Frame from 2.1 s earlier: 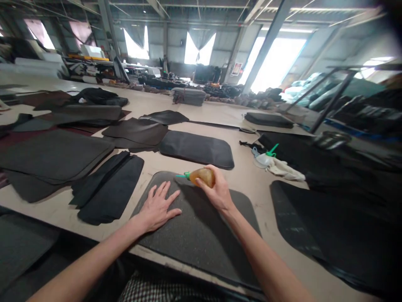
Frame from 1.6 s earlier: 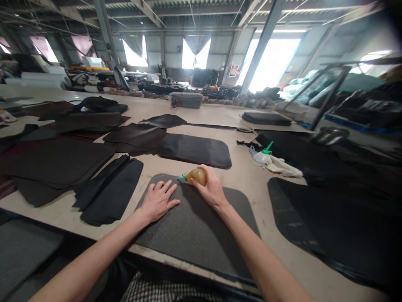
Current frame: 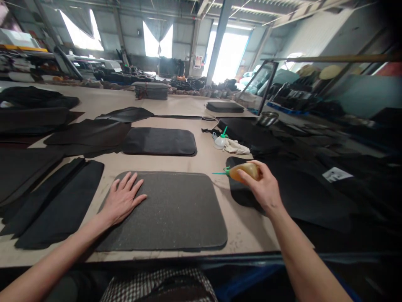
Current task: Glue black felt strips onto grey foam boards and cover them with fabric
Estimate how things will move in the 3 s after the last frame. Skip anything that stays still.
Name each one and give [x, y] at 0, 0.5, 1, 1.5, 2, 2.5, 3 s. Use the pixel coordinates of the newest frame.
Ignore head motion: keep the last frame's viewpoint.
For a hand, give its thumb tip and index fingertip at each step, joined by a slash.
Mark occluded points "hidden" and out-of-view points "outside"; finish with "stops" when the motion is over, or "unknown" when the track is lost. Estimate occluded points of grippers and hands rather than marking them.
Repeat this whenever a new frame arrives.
amber glue bottle with green nozzle: [244, 172] [128, 225] [122, 233] [210, 233] [276, 236] [253, 199] [261, 212]
left hand: [144, 194]/[144, 181] [105, 221]/[102, 217] [102, 226]/[99, 220] [103, 225]/[97, 220] unknown
right hand: [240, 172]/[246, 164] [126, 229]/[131, 208] [119, 240]/[121, 219] [203, 240]/[202, 217] [273, 241]/[272, 220] [251, 201]/[260, 190] [259, 211]/[264, 201]

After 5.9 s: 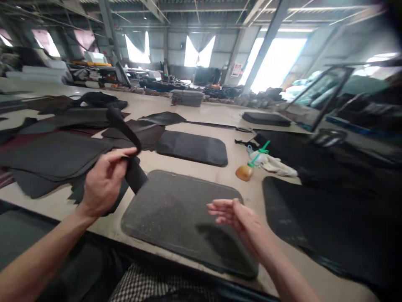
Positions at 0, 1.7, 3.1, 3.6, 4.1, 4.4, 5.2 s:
black felt strip: hidden [219, 227] [214, 217] stops
black felt strip: hidden hidden hidden [101, 167] [112, 154] [163, 224] [158, 211]
right hand: [236, 199]/[217, 202] [231, 244]/[224, 244] unknown

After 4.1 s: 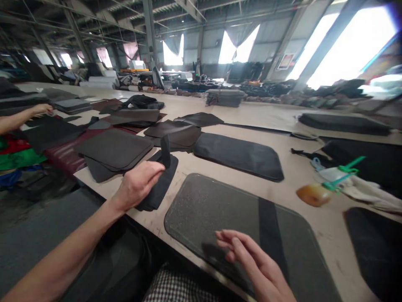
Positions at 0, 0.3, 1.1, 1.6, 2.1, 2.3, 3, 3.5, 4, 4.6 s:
black felt strip: [165, 155] [220, 244] [202, 220] [207, 214] [206, 213] [203, 212] [202, 212] [207, 209] stops
left hand: [157, 178]/[164, 172] [209, 284]/[217, 278] [211, 179]/[208, 183] [213, 178]/[210, 179] [211, 182]/[214, 183] [213, 187]/[213, 183] [214, 190]/[213, 183] [216, 189]/[217, 185] [218, 184]/[216, 179] [259, 229]/[264, 220]
right hand: [233, 235]/[218, 230] [223, 221]/[210, 219] [209, 229]/[212, 218] [210, 224]/[203, 226] [206, 227]/[204, 228] [203, 225]/[207, 228] [202, 237]/[201, 236] [196, 249]/[197, 248] [306, 285]/[282, 255] [328, 296]/[302, 272]

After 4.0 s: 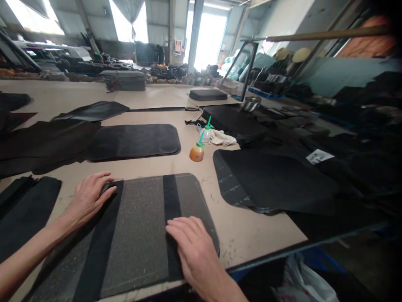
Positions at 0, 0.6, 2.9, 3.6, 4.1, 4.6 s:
left hand: [115, 189]/[116, 181] [161, 209]/[165, 197] unknown
right hand: [181, 242]/[164, 231] [197, 233]/[188, 225] [245, 222]/[238, 215] [239, 207]/[236, 201] [239, 195]/[234, 189] [249, 208]/[234, 191]

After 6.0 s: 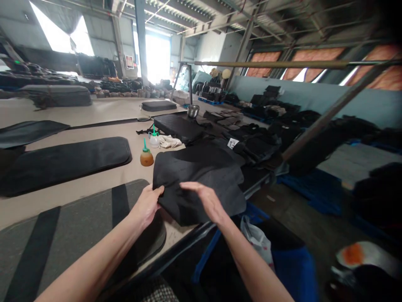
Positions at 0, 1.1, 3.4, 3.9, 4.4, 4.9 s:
black fabric sheet with printed lettering: [198, 183] [138, 208] [77, 253] [58, 269] [65, 266] [66, 253]
left hand: [170, 186]/[167, 185] [20, 233]/[38, 221] outside outside outside outside
right hand: [198, 186]/[189, 185] [187, 181]/[188, 178] unknown

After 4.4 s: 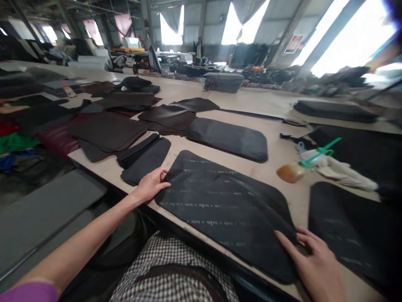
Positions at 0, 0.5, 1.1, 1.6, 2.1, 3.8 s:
black fabric sheet with printed lettering: [225, 210] [230, 202] [230, 200] [230, 200] [230, 200] [221, 203]
left hand: [170, 183]/[169, 174] [165, 186]/[178, 185] [180, 171]/[187, 168] [195, 174]/[195, 160] [201, 211]/[205, 189] unknown
right hand: [281, 237]/[292, 241] [287, 232]/[306, 222] [278, 217]/[288, 199] [263, 204]/[271, 192] [225, 218]/[241, 204] [284, 197]/[290, 209]

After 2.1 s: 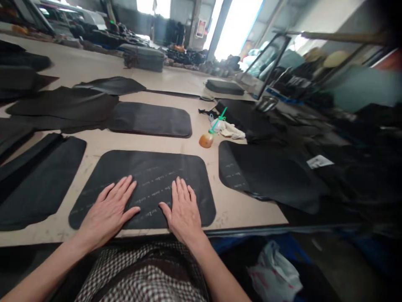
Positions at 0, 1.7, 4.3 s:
black fabric sheet with printed lettering: [150, 190] [151, 192] [159, 118]
right hand: [161, 203]/[173, 183] [200, 163]/[206, 170] [189, 179]/[184, 174]

